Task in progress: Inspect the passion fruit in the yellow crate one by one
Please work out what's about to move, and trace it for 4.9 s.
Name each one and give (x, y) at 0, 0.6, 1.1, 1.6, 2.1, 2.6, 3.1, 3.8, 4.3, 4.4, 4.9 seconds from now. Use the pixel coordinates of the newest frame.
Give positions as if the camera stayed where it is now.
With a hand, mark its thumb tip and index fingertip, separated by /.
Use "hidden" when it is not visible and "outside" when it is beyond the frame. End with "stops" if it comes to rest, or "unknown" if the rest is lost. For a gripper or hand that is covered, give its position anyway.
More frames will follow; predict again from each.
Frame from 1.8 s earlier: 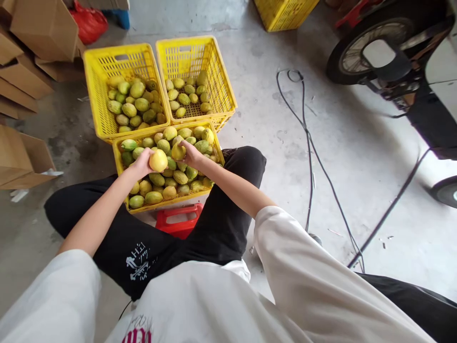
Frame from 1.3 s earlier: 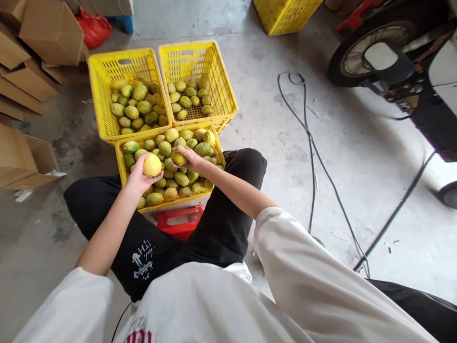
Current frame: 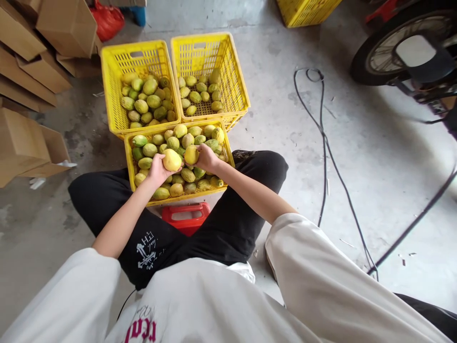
pale yellow passion fruit: (172, 161) (170, 161) (170, 159) (168, 162) (169, 170) (161, 174) (157, 167) (172, 158) (177, 164) (176, 162) (171, 164)
left hand: (166, 153)/(170, 149) (174, 152)/(166, 151) (167, 152)/(165, 146) (168, 151)/(166, 152) (171, 163)/(167, 161) (158, 165)/(164, 164) (156, 155)/(162, 156) (170, 148)/(170, 149) (180, 153)/(178, 155) (177, 152)/(177, 154) (174, 153)/(170, 154)
right hand: (192, 148)/(189, 144) (177, 150)/(184, 147) (187, 148)/(182, 143) (178, 150)/(186, 149) (188, 155)/(188, 153) (187, 156)/(188, 157) (190, 150)/(191, 154) (187, 149)/(189, 150) (184, 155)/(186, 156) (187, 151)/(187, 154) (184, 156)/(188, 156)

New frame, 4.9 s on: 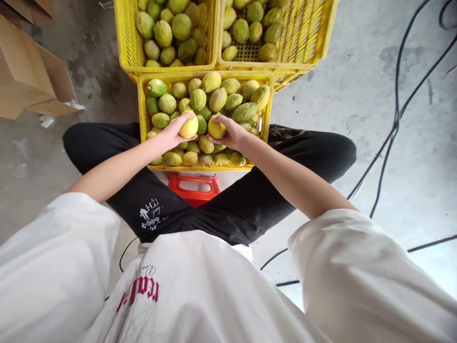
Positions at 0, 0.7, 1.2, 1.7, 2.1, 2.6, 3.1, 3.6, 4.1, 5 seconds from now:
left hand: (196, 111)/(190, 112) (191, 112)/(195, 114) (199, 109)/(197, 113) (197, 106)/(199, 109) (202, 102)/(199, 110) (199, 100)/(201, 106) (199, 98)/(200, 107) (204, 101)/(199, 109) (204, 103)/(199, 118) (201, 111)/(205, 112)
right hand: (207, 117)/(212, 118) (210, 109)/(211, 116) (207, 113)/(211, 117) (217, 109)/(218, 113) (205, 107)/(211, 113) (217, 106)/(216, 111) (210, 98)/(214, 111) (211, 100)/(217, 112) (210, 108)/(220, 116) (213, 103)/(218, 113)

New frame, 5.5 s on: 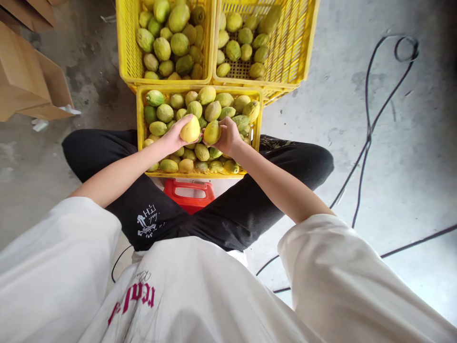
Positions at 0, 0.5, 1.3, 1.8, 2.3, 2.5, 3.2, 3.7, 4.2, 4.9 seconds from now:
left hand: (193, 104)/(198, 112) (195, 114)/(199, 118) (194, 113)/(198, 114) (188, 114)/(198, 112) (192, 117)/(195, 114) (188, 114)/(195, 111) (185, 115)/(198, 112) (193, 115)/(196, 114) (195, 113)/(196, 115) (191, 109)/(195, 115)

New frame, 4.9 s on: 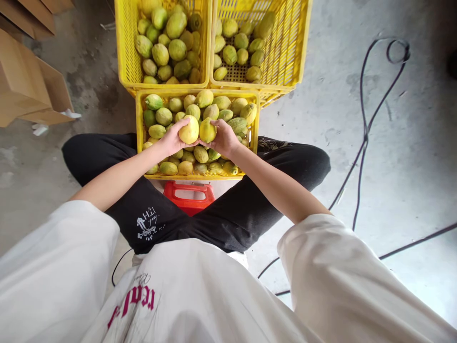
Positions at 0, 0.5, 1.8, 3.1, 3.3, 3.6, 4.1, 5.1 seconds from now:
pale yellow passion fruit: (189, 130) (189, 129) (190, 128) (187, 127) (189, 126) (187, 126) (187, 127) (187, 153)
small yellow-green passion fruit: (208, 131) (211, 131) (210, 130) (212, 129) (211, 129) (209, 130) (213, 129) (242, 41)
left hand: (189, 113)/(194, 118) (185, 112)/(194, 116) (182, 118)/(192, 114) (182, 112)/(193, 117) (183, 115)/(193, 116) (188, 111)/(189, 117) (182, 116)/(191, 117) (202, 143)/(190, 147)
right hand: (206, 117)/(207, 121) (205, 113)/(210, 119) (213, 119)/(213, 119) (210, 113)/(211, 119) (214, 119)/(215, 120) (206, 116)/(210, 121) (207, 112)/(213, 118) (242, 93)/(234, 95)

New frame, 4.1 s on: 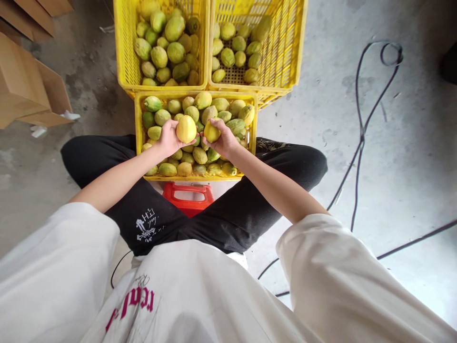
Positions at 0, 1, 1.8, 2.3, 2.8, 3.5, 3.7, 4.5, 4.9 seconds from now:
pale yellow passion fruit: (186, 129) (186, 154) (156, 44) (150, 69) stops
small yellow-green passion fruit: (212, 131) (239, 45) (231, 81) stops
wrinkled light green passion fruit: hidden (176, 138) (176, 138) (176, 138) (176, 138) (176, 138) (176, 138) (176, 138) (181, 152)
left hand: (181, 117)/(190, 118) (201, 144)/(189, 148) (160, 53)/(160, 42) (178, 149)/(176, 138) (184, 148)/(182, 126) (179, 175)/(191, 165) (179, 165)/(184, 151) (177, 162)/(175, 143) (177, 161)/(179, 148)
right hand: (205, 113)/(212, 119) (240, 95)/(232, 97) (200, 138)/(201, 138) (204, 148)/(204, 146) (209, 151)/(206, 148) (215, 151)/(212, 148) (222, 147)/(218, 149) (245, 172)/(234, 153) (236, 168)/(237, 153)

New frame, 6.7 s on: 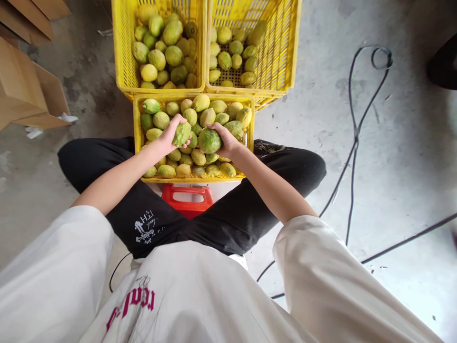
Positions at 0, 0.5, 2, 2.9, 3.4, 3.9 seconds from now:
left hand: (191, 112)/(195, 128) (181, 110)/(195, 114) (186, 114)/(193, 119) (189, 110)/(190, 113) (179, 115)/(193, 116) (191, 118)/(195, 114)
right hand: (202, 122)/(194, 133) (209, 118)/(208, 124) (207, 118)/(209, 124) (208, 117)/(208, 123) (214, 112)/(207, 120) (209, 116)/(208, 121)

